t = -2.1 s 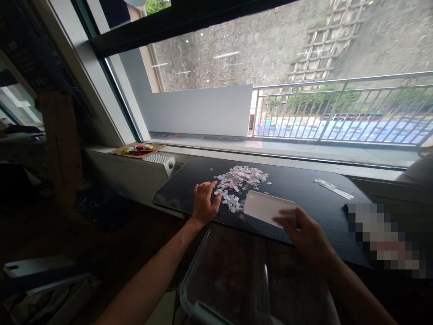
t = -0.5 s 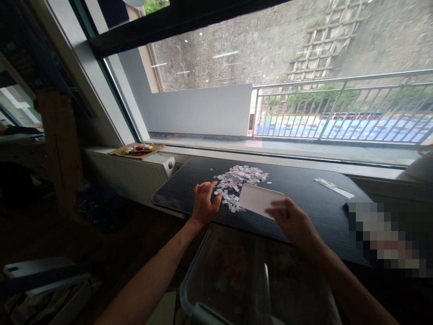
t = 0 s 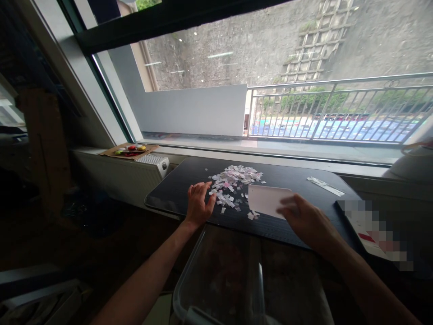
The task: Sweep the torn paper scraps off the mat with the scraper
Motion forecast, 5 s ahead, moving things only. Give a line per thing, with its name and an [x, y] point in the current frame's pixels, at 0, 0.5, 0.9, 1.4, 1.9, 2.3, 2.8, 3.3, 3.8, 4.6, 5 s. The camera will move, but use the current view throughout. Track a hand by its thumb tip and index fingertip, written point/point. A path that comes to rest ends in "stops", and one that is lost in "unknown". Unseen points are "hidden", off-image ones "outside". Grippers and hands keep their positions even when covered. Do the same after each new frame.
pale plastic scraper: [270, 201] [284, 206] [286, 207] [308, 216] [313, 220] [290, 213] [284, 207] [280, 207] [273, 209] [293, 222] [306, 225]
right hand: [283, 208]/[279, 204] [297, 214]/[293, 209] [299, 217]/[296, 212] [316, 222]/[316, 219] [331, 230]/[328, 226] [308, 224]/[304, 220] [299, 216]/[295, 211] [290, 215]/[287, 211] [294, 216]/[288, 212] [315, 230]/[307, 226] [322, 234]/[319, 230]

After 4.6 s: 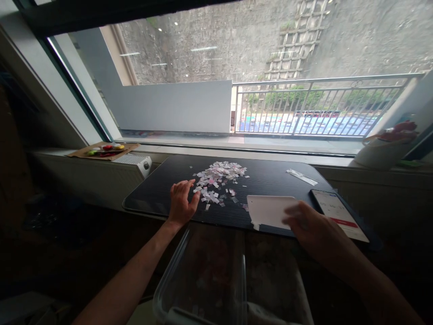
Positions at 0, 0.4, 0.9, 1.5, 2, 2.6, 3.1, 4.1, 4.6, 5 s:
pale plastic scraper: [273, 212] [284, 214] [283, 216] [289, 218] [279, 200] [270, 202] [272, 207] [266, 220] [252, 214] [250, 216]
right hand: [291, 218]/[285, 214] [298, 221]/[296, 217] [295, 221]/[293, 218] [300, 224]/[299, 219] [283, 210]/[287, 208] [278, 208]/[278, 204] [281, 214]/[283, 212] [276, 230]/[277, 227] [261, 223]/[263, 221] [260, 222]/[261, 218]

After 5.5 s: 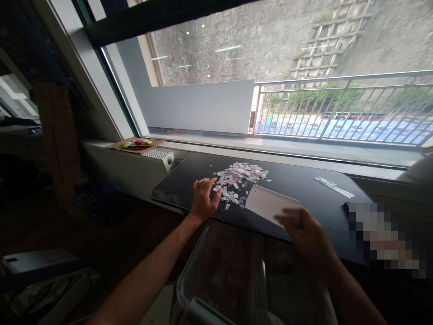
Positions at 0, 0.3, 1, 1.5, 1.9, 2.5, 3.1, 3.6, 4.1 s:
pale plastic scraper: [273, 206] [275, 206] [275, 212] [272, 214] [263, 215] [267, 217] [265, 208] [253, 202] [260, 203]
left hand: [218, 191]/[217, 180] [218, 191]/[217, 180] [218, 191]/[217, 180] [218, 191]/[217, 180] [218, 191]/[217, 180] [218, 191]/[217, 180] [217, 191]/[217, 180] [217, 191]/[217, 180] [226, 210]/[231, 206]
right hand: [278, 218]/[281, 215] [284, 216]/[285, 214] [284, 220]/[285, 217] [278, 222]/[280, 221] [274, 223]/[275, 220] [274, 227]/[276, 224] [271, 218]/[273, 215] [263, 211]/[264, 208] [269, 212]/[270, 209]

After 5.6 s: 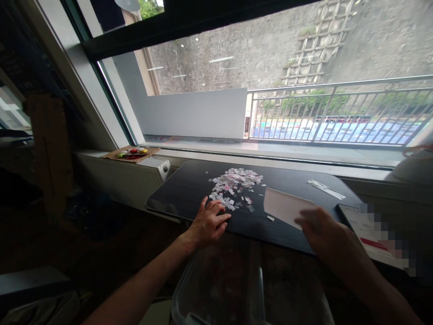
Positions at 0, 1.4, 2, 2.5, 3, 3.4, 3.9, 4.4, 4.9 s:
pale plastic scraper: [290, 209] [270, 208] [266, 198] [270, 199] [280, 198] [281, 198] [295, 206] [279, 195] [260, 199]
left hand: [224, 224]/[231, 218] [208, 200]/[210, 194] stops
right hand: [299, 220]/[299, 217] [281, 214]/[278, 212] [278, 206]/[276, 203] [283, 207]/[278, 202] [287, 206]/[286, 203] [293, 205]/[291, 201] [306, 211]/[305, 207] [286, 203]/[285, 200] [274, 206]/[270, 202]

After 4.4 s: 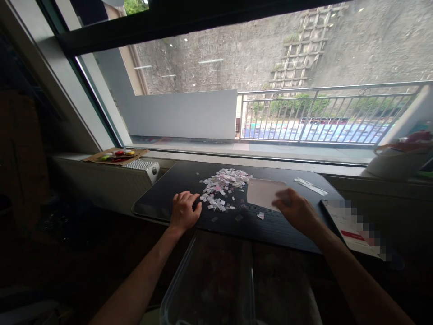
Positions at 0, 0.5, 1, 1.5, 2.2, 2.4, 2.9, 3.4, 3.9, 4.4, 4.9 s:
pale plastic scraper: [267, 194] [250, 199] [261, 203] [265, 203] [280, 209] [280, 210] [285, 212] [294, 221] [281, 217] [289, 223] [294, 226]
left hand: [199, 202]/[200, 197] [199, 203]/[201, 197] [199, 203]/[201, 197] [200, 203]/[201, 197] [246, 222]/[250, 215] [248, 224]/[252, 217] [229, 213]/[232, 206] [199, 197]/[200, 193] stops
right hand: [274, 201]/[273, 198] [263, 204]/[259, 201] [272, 207]/[270, 204] [274, 209]/[273, 206] [289, 216]/[290, 213] [292, 217]/[293, 214] [295, 217]/[296, 215] [302, 227]/[302, 224] [292, 225]/[292, 218] [300, 230]/[297, 223] [306, 231]/[303, 228]

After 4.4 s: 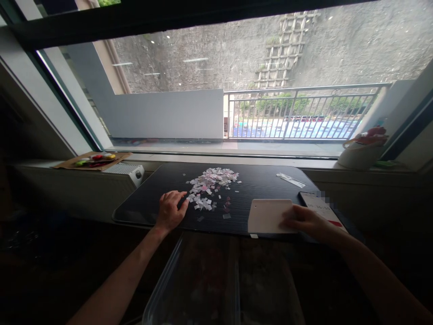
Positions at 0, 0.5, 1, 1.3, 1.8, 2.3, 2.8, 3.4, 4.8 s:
pale plastic scraper: [271, 216] [275, 218] [245, 203] [247, 212] [247, 219] [250, 223] [219, 213] [240, 202] [240, 200]
right hand: [280, 221]/[278, 215] [285, 222]/[283, 219] [247, 210]/[248, 208] [251, 221]/[251, 218] [254, 227]/[253, 223] [256, 233]/[256, 229] [232, 217]/[227, 216] [246, 210]/[243, 207] [247, 208]/[244, 205]

